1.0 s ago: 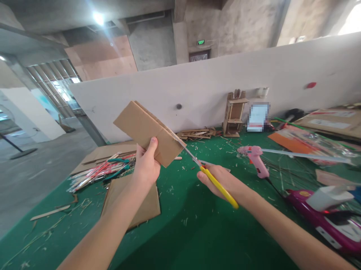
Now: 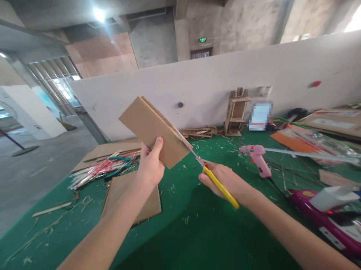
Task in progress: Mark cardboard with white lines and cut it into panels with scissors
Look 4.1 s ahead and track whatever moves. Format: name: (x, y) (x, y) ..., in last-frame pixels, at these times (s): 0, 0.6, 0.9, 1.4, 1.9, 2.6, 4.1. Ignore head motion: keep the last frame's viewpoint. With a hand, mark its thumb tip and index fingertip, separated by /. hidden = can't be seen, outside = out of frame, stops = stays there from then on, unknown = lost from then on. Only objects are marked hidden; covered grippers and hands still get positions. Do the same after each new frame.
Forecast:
folded brown cardboard piece with SF logo: (155, 132) (157, 133) (161, 133) (162, 135) (164, 133) (163, 137) (171, 140)
left hand: (162, 137)/(155, 130) (162, 138)/(157, 132) (166, 139)/(160, 131) (168, 141)/(162, 133) (170, 141)/(164, 132) (167, 141)/(162, 134) (174, 145)/(169, 138)

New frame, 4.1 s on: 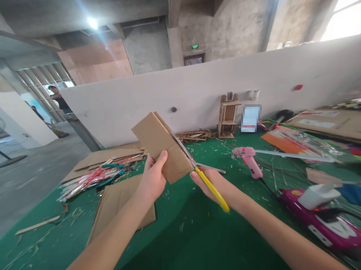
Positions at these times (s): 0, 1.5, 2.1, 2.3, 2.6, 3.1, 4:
folded brown cardboard piece with SF logo: (163, 146) (168, 149) (161, 146) (152, 140) (153, 142) (154, 142) (172, 152)
left hand: (166, 151)/(162, 143) (173, 156)/(168, 147) (162, 149)/(158, 143) (156, 146)/(152, 139) (159, 148)/(154, 141) (160, 148)/(153, 140) (178, 158)/(170, 146)

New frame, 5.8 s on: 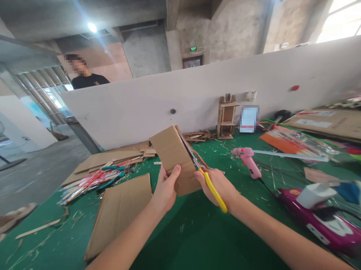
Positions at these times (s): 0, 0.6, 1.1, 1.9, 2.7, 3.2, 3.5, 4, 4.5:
folded brown cardboard piece with SF logo: (175, 160) (176, 160) (175, 158) (178, 161) (181, 164) (181, 164) (180, 164) (175, 159) (177, 161)
thin cardboard offcut strip: (199, 157) (198, 158) (199, 157) (200, 159) (202, 159) (201, 143) hidden hidden hidden
left hand: (179, 165)/(172, 154) (180, 163)/(173, 153) (179, 164)/(173, 153) (181, 166)/(175, 153) (185, 169)/(178, 155) (184, 168)/(179, 157) (183, 168)/(180, 159) (177, 166)/(174, 156) (180, 167)/(176, 157)
right hand: (194, 171)/(200, 184) (194, 172)/(200, 183) (194, 170)/(198, 181) (194, 169)/(197, 181) (197, 166)/(199, 182) (197, 166)/(200, 182) (196, 166)/(198, 182) (190, 174)/(193, 178) (192, 172)/(193, 179)

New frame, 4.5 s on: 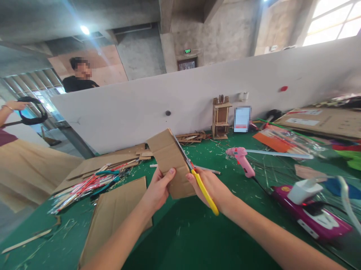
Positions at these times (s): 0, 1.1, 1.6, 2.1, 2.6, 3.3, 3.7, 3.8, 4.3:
folded brown cardboard piece with SF logo: (171, 164) (169, 163) (166, 151) (169, 169) (173, 156) (134, 145) (135, 146) stops
scissors with yellow and red handles: (192, 170) (192, 168) (201, 156) (203, 155) (210, 156) (194, 167) stops
left hand: (174, 169)/(171, 159) (171, 167)/(168, 160) (161, 164)/(159, 158) (154, 168)/(160, 167) (161, 157)/(162, 151) (141, 147)/(135, 146) stops
right hand: (187, 173)/(188, 181) (187, 173)/(193, 189) (198, 162)/(191, 174) (187, 166)/(184, 169) (191, 166)/(190, 165) (190, 175)/(195, 171) (190, 174)/(197, 169) (191, 174)/(198, 171) (191, 172)/(203, 174)

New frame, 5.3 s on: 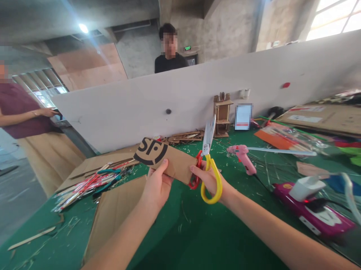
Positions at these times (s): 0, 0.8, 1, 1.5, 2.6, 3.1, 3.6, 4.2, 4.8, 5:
folded brown cardboard piece with SF logo: (166, 160) (172, 166) (171, 167) (171, 170) (150, 168) (148, 166) (152, 168) (154, 170) (156, 172) (154, 165)
scissors with yellow and red handles: (207, 155) (209, 153) (207, 154) (207, 155) (201, 157) (197, 161) (198, 162) (198, 164) (200, 159) (200, 159)
left hand: (169, 160)/(163, 151) (153, 157)/(152, 151) (153, 157)/(152, 151) (156, 162)/(153, 158) (153, 162)/(155, 161) (150, 161)/(151, 160) (153, 163)/(155, 159) (155, 165)/(158, 160) (158, 168)/(161, 163) (154, 161)/(155, 157)
right hand: (189, 165)/(190, 169) (195, 164)/(198, 167) (194, 166)/(197, 168) (194, 168)/(199, 171) (195, 167)/(200, 172) (196, 171)/(204, 174) (196, 170)/(204, 175) (197, 171)/(205, 175) (196, 166)/(207, 176) (197, 167)/(206, 170)

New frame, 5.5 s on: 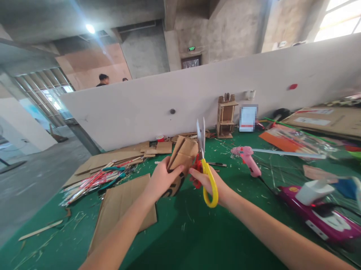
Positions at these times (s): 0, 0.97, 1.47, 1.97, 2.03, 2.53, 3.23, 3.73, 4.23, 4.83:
folded brown cardboard piece with SF logo: (179, 165) (183, 165) (186, 164) (191, 161) (192, 161) (191, 161) (189, 160) (178, 153) (144, 185) (137, 188)
scissors with yellow and red handles: (203, 160) (216, 156) (222, 154) (231, 151) (231, 151) (229, 152) (226, 153) (210, 147) (198, 147) (203, 144)
thin cardboard offcut strip: (191, 164) (191, 164) (191, 164) (191, 164) (191, 164) (191, 164) (191, 164) (191, 164) (191, 164) (198, 161)
left hand: (183, 165)/(179, 161) (172, 167)/(179, 166) unknown
right hand: (189, 166)/(193, 170) (198, 168)/(198, 167) (204, 167)/(200, 160) (209, 163)/(208, 154) (209, 163)/(208, 154) (207, 164)/(205, 151) (204, 167)/(202, 149) (192, 156)/(190, 164) (199, 154)/(205, 150) (206, 152)/(208, 150)

